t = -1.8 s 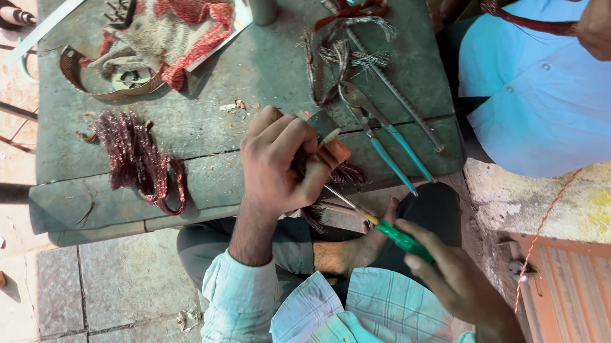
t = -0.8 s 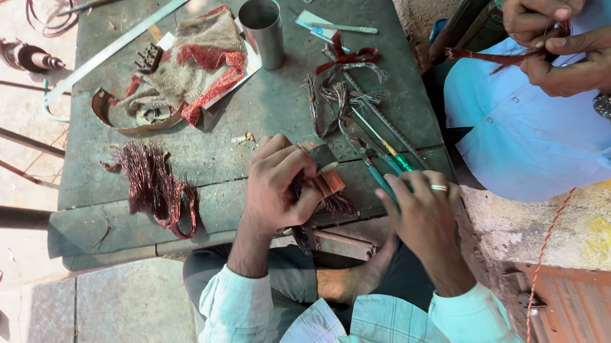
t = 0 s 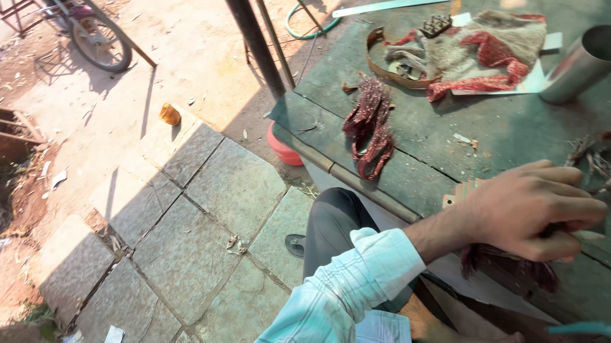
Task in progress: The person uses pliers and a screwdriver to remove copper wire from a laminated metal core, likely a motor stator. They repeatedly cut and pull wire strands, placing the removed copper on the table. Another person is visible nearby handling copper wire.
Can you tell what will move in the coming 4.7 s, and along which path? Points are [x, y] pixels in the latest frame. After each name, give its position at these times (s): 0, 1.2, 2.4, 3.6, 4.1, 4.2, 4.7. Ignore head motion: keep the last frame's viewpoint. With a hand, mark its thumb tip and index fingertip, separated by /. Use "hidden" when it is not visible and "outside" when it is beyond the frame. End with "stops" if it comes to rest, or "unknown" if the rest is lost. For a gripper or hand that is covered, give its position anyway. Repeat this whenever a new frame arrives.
teal-handled pliers: hidden [526, 309] [512, 313] [481, 301] stops
orange finned motor stator with copper windings: [506, 219] hidden [518, 244] [516, 236] stops
right hand: [553, 259]/[541, 262] [504, 300]/[514, 280] [495, 340]/[521, 330] [465, 311]/[458, 298] [509, 324]/[473, 297] [491, 316]/[471, 296] [477, 315]/[471, 302]

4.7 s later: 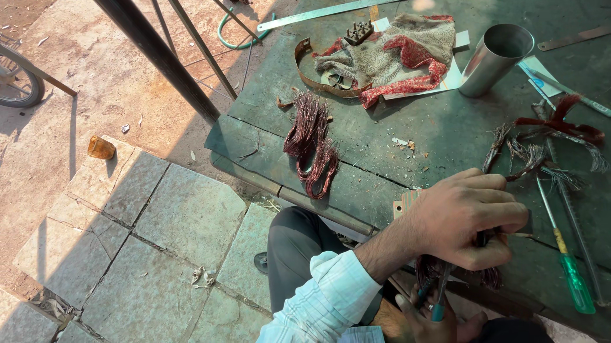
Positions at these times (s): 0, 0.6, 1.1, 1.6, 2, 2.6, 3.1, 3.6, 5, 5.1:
teal-handled pliers: [436, 291] [427, 312] [440, 289] [440, 296] [441, 293] [443, 293] [440, 290] [449, 284] [469, 300] [471, 299]
orange finned motor stator with copper windings: [451, 227] [454, 238] [467, 222] [473, 221] [473, 221] [473, 221] [473, 221] [473, 221] [476, 223] [478, 215]
left hand: [498, 250]/[499, 231] [498, 251]/[494, 240] [512, 238]/[504, 226] [445, 269]/[433, 239] [428, 307]/[438, 299] [424, 317]/[432, 326] [435, 315]/[430, 317] [427, 308]/[426, 295] [532, 239]/[565, 204] [523, 213]/[551, 182]
right hand: [439, 303]/[432, 291] [416, 299]/[416, 293] [428, 288]/[421, 291] [424, 305]/[432, 301] [437, 320]/[436, 311] [419, 319]/[443, 336] [419, 310]/[443, 334] [444, 325]/outside [470, 325]/[452, 323] [473, 323]/[455, 320]

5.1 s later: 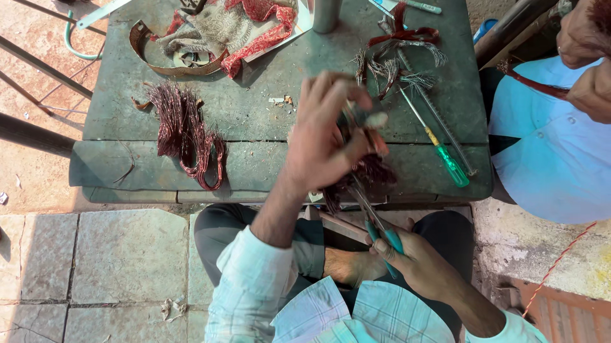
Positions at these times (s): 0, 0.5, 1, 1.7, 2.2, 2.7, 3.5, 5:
teal-handled pliers: [373, 221] [374, 211] [371, 210] [373, 245] [366, 252] [363, 266] [350, 269] [357, 266]
orange finned motor stator with copper windings: [342, 148] [339, 145] [341, 142] [356, 173] [349, 182] stops
left hand: [360, 131]/[364, 95] [338, 91]/[329, 80] [335, 84]/[319, 79] [383, 168]/[377, 159] [316, 259]/[311, 253] [353, 294]/[363, 270] [360, 328]/[357, 295] [342, 294]/[369, 287]
right hand: [376, 241]/[369, 245] [376, 234]/[365, 245] [363, 233]/[364, 225] [368, 252]/[374, 243] [358, 265]/[359, 259] [362, 285]/[361, 270] [363, 333]/[353, 293] [352, 295]/[364, 292]

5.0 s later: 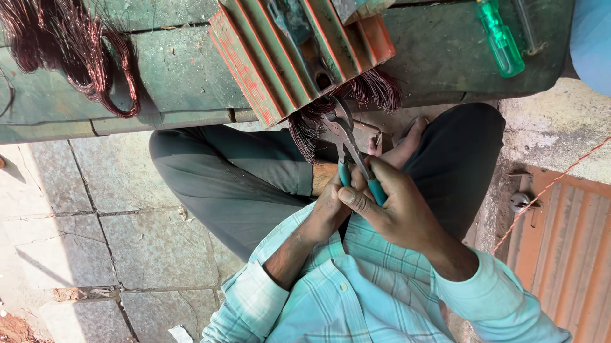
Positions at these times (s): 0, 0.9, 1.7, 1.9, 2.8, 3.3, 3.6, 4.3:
teal-handled pliers: [350, 154] [354, 154] [346, 137] [348, 135] [343, 165] [321, 178] [341, 157] [340, 131]
orange finned motor stator with copper windings: [301, 48] [299, 28] [290, 22] [287, 20] [295, 5] [297, 10] [292, 27] outside
left hand: [332, 189]/[367, 175] outside unknown
right hand: [342, 191]/[359, 184] [360, 183]/[349, 158] [338, 154]/[337, 153] [338, 153]/[339, 153] [337, 216]/[314, 195] [308, 238]/[274, 213] [329, 184]/[335, 174] [329, 169]/[324, 164]

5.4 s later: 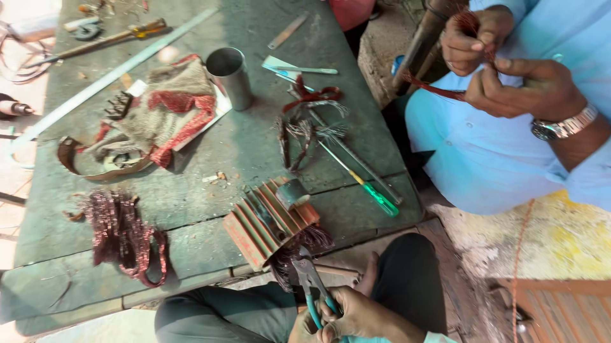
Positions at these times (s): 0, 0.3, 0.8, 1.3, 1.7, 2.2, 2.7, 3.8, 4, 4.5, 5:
teal-handled pliers: [313, 286] [311, 303] [326, 297] [350, 288] [402, 314] [354, 231] [337, 219] stops
orange finned motor stator with copper windings: [272, 222] [272, 222] [272, 222] [274, 239] [270, 227] [271, 221] [274, 220] [271, 227] [270, 225] [266, 224] [248, 229]
left hand: [323, 332]/[328, 313] [325, 330]/[320, 331] outside/[306, 342] [297, 236]/[274, 201] [262, 203]/[248, 182] [267, 199]/[252, 179] [300, 226]/[277, 196] [302, 229]/[280, 198] [302, 228]/[280, 198] [299, 236]/[276, 196] [253, 189]/[231, 178]
right hand: [324, 334]/[330, 314] [322, 334]/[318, 284] [334, 314]/[318, 309] [359, 307]/[352, 286] [415, 331]/[407, 310] [369, 254]/[373, 218] [307, 290]/[296, 245] [308, 289]/[298, 251] [312, 277]/[308, 253] [328, 301]/[308, 240] [390, 317]/[379, 276]

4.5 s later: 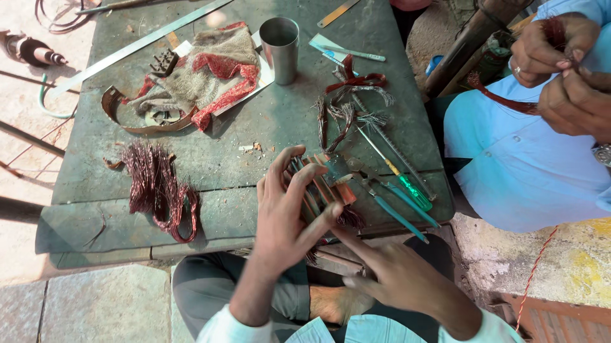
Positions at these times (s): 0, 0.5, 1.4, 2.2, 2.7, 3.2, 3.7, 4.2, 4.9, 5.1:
orange finned motor stator with copper windings: [313, 191] [297, 183] [302, 168] [308, 182] [315, 183] [314, 186] [312, 178] [303, 167] stops
left hand: [338, 211]/[319, 168] [295, 158]/[275, 143] [299, 161]/[300, 152] [336, 160]/[322, 138] [330, 160]/[317, 144] [336, 152]/[319, 145] [322, 144]/[314, 129] [306, 108]/[304, 100] stops
right hand: [349, 283]/[337, 220] [406, 310]/[399, 268] [366, 301]/[358, 266] [294, 229]/[302, 209] [312, 214]/[319, 220] [378, 186]/[400, 156] [374, 157]/[412, 104] [303, 209]/[307, 149] [296, 166]/[305, 139] [297, 171]/[301, 138]

